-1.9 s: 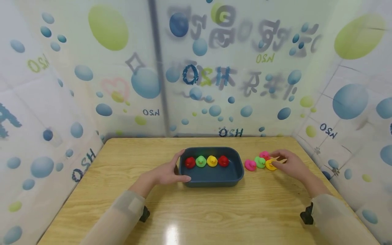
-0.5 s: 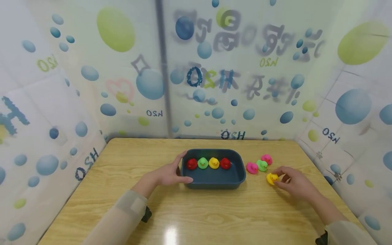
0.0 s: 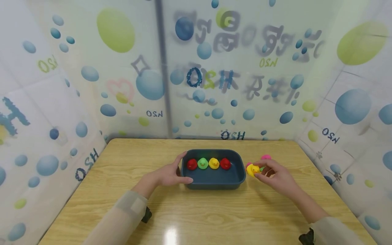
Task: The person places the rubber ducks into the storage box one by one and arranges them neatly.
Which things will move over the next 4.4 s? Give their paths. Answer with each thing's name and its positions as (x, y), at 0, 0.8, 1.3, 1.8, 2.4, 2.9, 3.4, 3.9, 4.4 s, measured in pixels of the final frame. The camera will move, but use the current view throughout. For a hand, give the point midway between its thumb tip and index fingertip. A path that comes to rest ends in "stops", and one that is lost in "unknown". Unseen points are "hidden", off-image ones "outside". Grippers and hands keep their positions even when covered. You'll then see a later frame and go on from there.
yellow rubber duck: (253, 170) (216, 169) (200, 173) (194, 174) stops
right hand: (251, 170) (214, 170) (198, 172) (192, 174) (189, 173) (191, 173) (212, 169) (244, 165) (270, 164)

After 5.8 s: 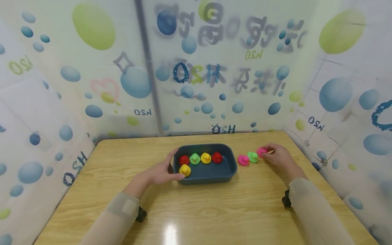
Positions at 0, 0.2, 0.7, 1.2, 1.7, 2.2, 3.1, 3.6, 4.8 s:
pink rubber duck: (262, 152) (263, 154) (264, 158) (265, 162) (269, 167) (257, 162) (217, 163) (204, 164) (198, 170)
right hand: (258, 152) (259, 154) (262, 159) (263, 163) (265, 167) (256, 162) (215, 164) (202, 164) (196, 169)

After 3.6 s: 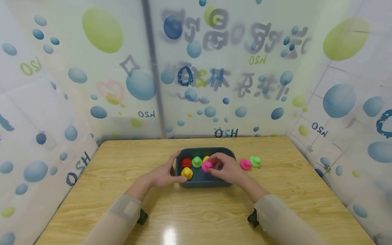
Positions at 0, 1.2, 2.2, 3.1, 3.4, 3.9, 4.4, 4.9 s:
pink rubber duck: (207, 167) (201, 173) stops
right hand: (205, 167) (198, 172) (199, 170) (239, 158) (254, 159) (257, 162) (255, 163) (258, 167)

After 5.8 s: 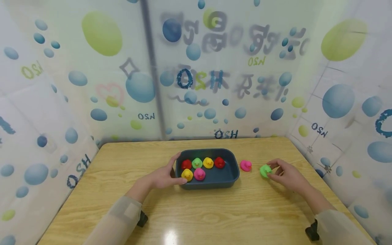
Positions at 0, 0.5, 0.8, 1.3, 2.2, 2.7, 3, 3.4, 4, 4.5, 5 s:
green rubber duck: (266, 171) (248, 164) (230, 164) (216, 164) (213, 172) stops
right hand: (263, 170) (248, 165) (229, 164) (213, 165) (210, 172) (208, 173) (209, 172) (209, 172) (209, 172) (210, 168) (225, 158)

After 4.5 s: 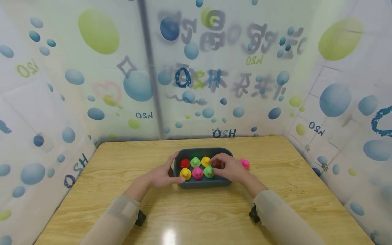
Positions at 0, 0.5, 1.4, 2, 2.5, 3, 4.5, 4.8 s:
pink rubber duck: (245, 164) (245, 164) (245, 164) (245, 165) (249, 169) (252, 171) (223, 168) (221, 171)
right hand: (208, 167) (223, 157) (243, 161) (245, 168) (248, 171) (250, 171) (223, 168) (221, 171)

